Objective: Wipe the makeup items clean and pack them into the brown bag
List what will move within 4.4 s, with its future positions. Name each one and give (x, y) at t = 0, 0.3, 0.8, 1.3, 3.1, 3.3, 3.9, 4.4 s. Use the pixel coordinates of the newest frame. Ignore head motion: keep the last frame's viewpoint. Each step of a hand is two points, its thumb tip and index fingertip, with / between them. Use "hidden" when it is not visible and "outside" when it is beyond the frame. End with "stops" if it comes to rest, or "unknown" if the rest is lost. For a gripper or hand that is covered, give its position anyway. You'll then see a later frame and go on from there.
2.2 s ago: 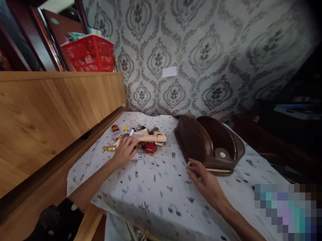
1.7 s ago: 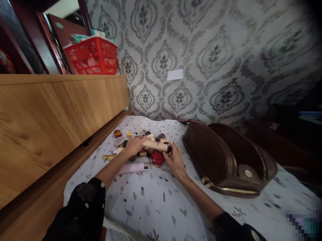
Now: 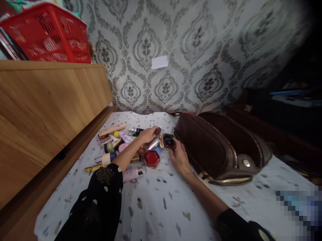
red jar with gold lid: (152, 159) (152, 159) (152, 159) (152, 159) (159, 153) (165, 151) (163, 160) (162, 169)
blue cloth: (158, 150) (158, 150) (158, 150) (158, 139) (106, 150) (108, 149) (168, 173) (156, 181)
left hand: (155, 135)/(158, 130) (154, 135)/(156, 132) (149, 141)/(155, 138) (152, 134)/(153, 133) (101, 152)/(110, 143) (104, 148)/(112, 139) (163, 174)/(169, 162) (151, 160)/(157, 158)
right hand: (172, 150)/(172, 138) (164, 150)/(168, 137) (163, 154)/(159, 147) (161, 155)/(156, 148) (155, 157)/(158, 147) (164, 154)/(163, 150) (162, 178)/(163, 160) (163, 172)/(159, 159)

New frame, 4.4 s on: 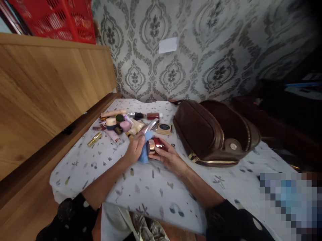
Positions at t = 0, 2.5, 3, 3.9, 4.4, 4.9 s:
red jar with gold lid: (154, 145) (155, 148) (158, 148) (164, 144) (170, 145) (166, 149)
blue cloth: (145, 149) (147, 145) (147, 147) (144, 147) (144, 151) (156, 147)
left hand: (145, 137)/(152, 138) (155, 148)/(152, 134) (154, 147)/(151, 135) (145, 135)/(146, 133) (145, 144)/(144, 142) (161, 144)/(163, 142)
right hand: (154, 147)/(153, 138) (161, 169)/(165, 152) (148, 157)/(157, 139) (157, 149)/(163, 139) (164, 146)/(165, 140) (156, 153)/(160, 143)

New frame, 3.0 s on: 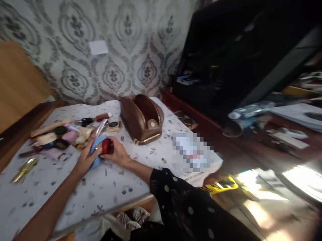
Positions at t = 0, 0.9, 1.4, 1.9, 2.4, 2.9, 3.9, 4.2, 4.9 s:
red jar with gold lid: (107, 147) (110, 141) (114, 140) (112, 145) (108, 143) (110, 143) (115, 146) stops
blue cloth: (97, 150) (94, 151) (95, 154) (102, 146) (99, 145) (99, 147) (105, 146) (104, 143) (104, 142)
left hand: (102, 147)/(101, 137) (90, 140)/(93, 137) (94, 148)/(94, 146) (105, 142)/(109, 139) (103, 143)/(106, 137) (109, 149)/(107, 138) (110, 150)/(112, 141) (110, 150)/(114, 140) (108, 149)/(112, 144)
right hand: (100, 158)/(106, 138) (104, 147)/(110, 137) (108, 143)/(112, 136) (104, 152)/(109, 141) (106, 148)/(110, 138) (108, 148)/(110, 137) (112, 138)/(114, 143) (116, 135)/(114, 139) (116, 135)/(110, 145)

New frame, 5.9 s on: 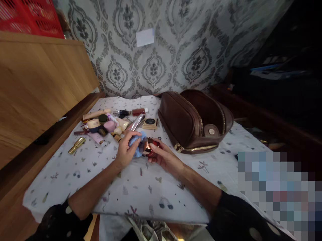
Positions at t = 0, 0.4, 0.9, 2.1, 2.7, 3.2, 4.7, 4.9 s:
red jar with gold lid: (150, 147) (156, 142) (152, 140) (155, 140) (153, 143) (154, 144) (145, 151) (146, 151)
left hand: (139, 138)/(140, 136) (142, 142)/(145, 140) (138, 138)/(141, 134) (142, 141)/(143, 136) (142, 140)/(145, 138) (145, 143)/(147, 139) (143, 146)/(146, 144) (143, 145)/(146, 143)
right hand: (150, 144)/(148, 143) (150, 144)/(153, 139) (158, 136)/(151, 134) (152, 146)/(155, 134) (147, 150)/(155, 141) (148, 151)/(153, 140) (147, 149)/(146, 142) (149, 145)/(147, 142)

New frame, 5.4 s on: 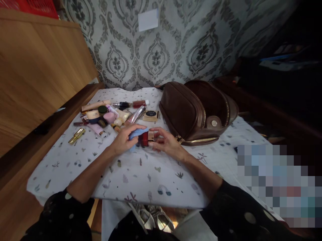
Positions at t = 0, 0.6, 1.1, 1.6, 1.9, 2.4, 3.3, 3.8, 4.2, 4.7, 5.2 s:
red jar with gold lid: (146, 139) (147, 137) (148, 137) (151, 136) (150, 134) (152, 137) (155, 127) (157, 126) (155, 130) (149, 136) (229, 75)
blue cloth: (135, 135) (136, 136) (138, 137) (138, 137) (138, 137) (140, 138) (141, 125) (141, 137) (139, 138) (136, 135) (185, 109)
left hand: (136, 136)/(146, 129) (138, 135)/(146, 129) (140, 136)/(148, 131) (140, 137)/(148, 132) (139, 136)/(148, 132) (141, 137)/(151, 134) (144, 136)/(154, 132) (143, 134)/(147, 131) (140, 131)/(143, 128) (137, 129)/(139, 126) (192, 108)/(200, 103)
right hand: (148, 143)/(149, 132) (149, 143)/(150, 129) (151, 136)/(153, 133) (153, 133)/(154, 130) (152, 135)/(154, 125) (154, 131)/(156, 134) (159, 125)/(155, 128) (163, 125)/(154, 127) (162, 125)/(157, 128) (155, 139)/(153, 129) (260, 64)/(234, 64)

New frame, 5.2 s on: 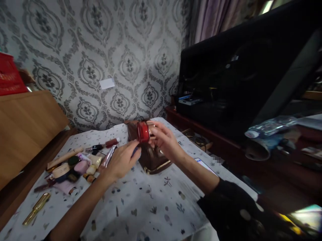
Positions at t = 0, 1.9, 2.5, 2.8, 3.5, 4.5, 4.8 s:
blue cloth: (135, 151) (137, 153) (138, 152) hidden hidden (103, 185) (112, 167)
reddish-brown bottle with white cap: (112, 143) (112, 143) (112, 143) (112, 143) (113, 141) (119, 169) (121, 167)
left hand: (138, 149)/(144, 144) (138, 151)/(142, 141) (139, 153)/(140, 139) (126, 163)/(129, 158) (111, 147)/(110, 140) (112, 175)/(111, 165) (113, 164)/(113, 158)

